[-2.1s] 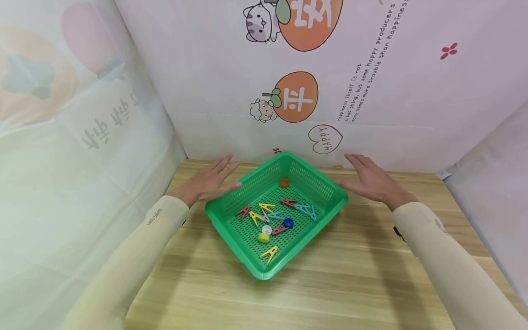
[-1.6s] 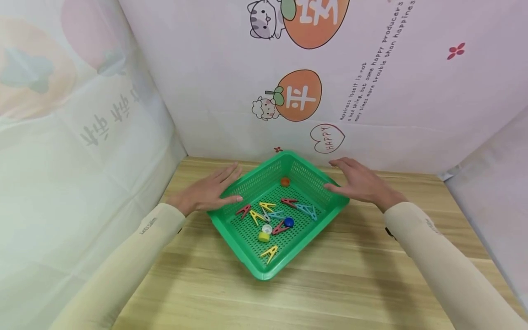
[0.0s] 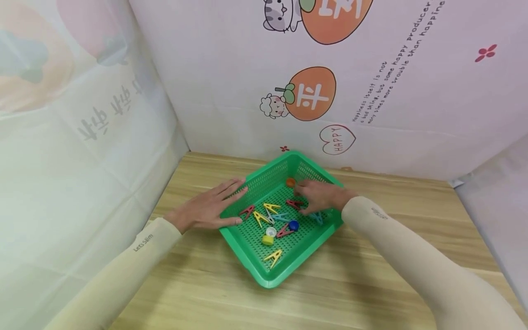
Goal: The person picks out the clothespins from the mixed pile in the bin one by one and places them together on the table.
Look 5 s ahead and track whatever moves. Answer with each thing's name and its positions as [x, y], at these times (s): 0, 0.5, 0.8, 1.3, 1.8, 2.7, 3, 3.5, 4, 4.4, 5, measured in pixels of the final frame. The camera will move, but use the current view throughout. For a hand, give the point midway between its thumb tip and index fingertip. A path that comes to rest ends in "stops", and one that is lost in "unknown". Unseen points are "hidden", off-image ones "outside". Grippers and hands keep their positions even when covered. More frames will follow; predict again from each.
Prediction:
red clothespin: [294, 204] [294, 204] [294, 203] [292, 202] [299, 191] [335, 179] [351, 175] [379, 188] [380, 203] [376, 210] [375, 211]
right hand: [303, 206] [305, 209] [304, 209] [303, 208] [309, 197] [345, 186] [360, 183] [385, 197] [386, 211] [382, 219] [381, 221]

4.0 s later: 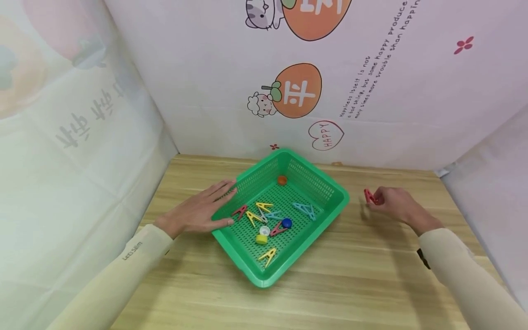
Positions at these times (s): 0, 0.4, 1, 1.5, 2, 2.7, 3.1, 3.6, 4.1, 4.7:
right hand: [376, 204] [372, 212] [371, 214] [373, 202] [366, 184] [322, 179] [301, 188] [286, 203] [282, 209] [281, 214]

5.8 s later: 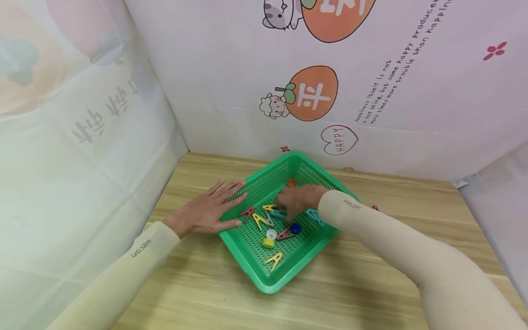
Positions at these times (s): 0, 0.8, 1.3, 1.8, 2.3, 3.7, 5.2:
light blue clothespin: [279, 214] [301, 189] [333, 178] [366, 179] [391, 191] [393, 214] [393, 215]
right hand: [294, 217] [314, 194] [343, 185] [375, 187] [398, 198] [402, 222] [387, 197]

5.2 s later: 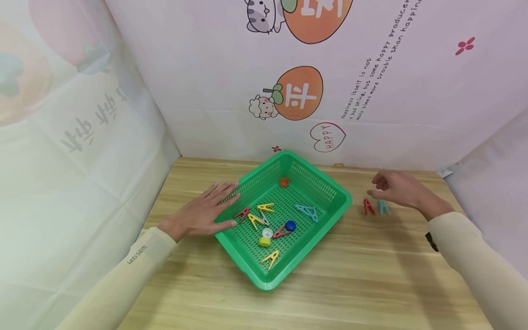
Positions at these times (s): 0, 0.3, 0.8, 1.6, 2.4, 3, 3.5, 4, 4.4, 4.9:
yellow clothespin: [266, 208] [266, 208] [266, 208] [266, 208] [266, 208] [266, 208] [264, 208] [265, 203] [271, 194] [283, 181]
right hand: [376, 189] [364, 183] [338, 176] [311, 177] [285, 187] [274, 203] [274, 209] [276, 207] [281, 197] [294, 184]

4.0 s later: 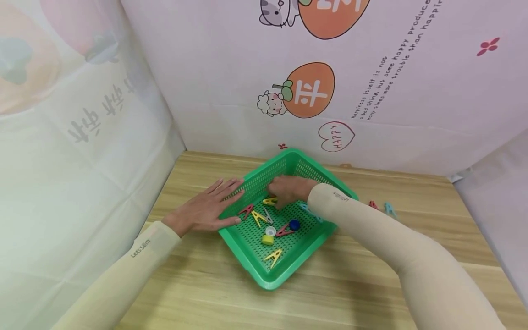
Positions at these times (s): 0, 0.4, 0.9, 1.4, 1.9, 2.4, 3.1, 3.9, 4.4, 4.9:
yellow clothespin: [270, 202] [276, 192] [289, 180] [319, 166] [352, 167] [377, 175] [402, 197] [406, 210] stops
right hand: [280, 205] [286, 196] [300, 183] [328, 171] [360, 172] [385, 181] [410, 203] [415, 217] [413, 215] [411, 203]

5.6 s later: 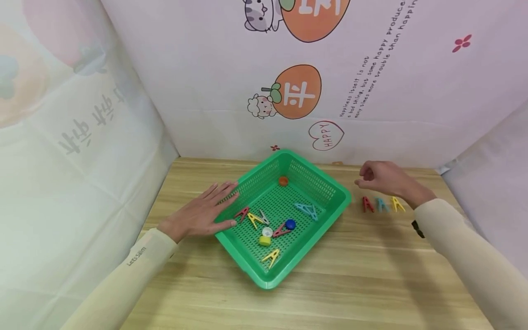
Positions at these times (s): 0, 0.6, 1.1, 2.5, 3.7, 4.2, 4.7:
light blue clothespin: [303, 208] [303, 208] [303, 208] [302, 208] [300, 188] [322, 171] [358, 171]
right hand: [363, 181] [341, 181] [325, 189] [315, 212] [315, 193] [332, 178] [366, 177]

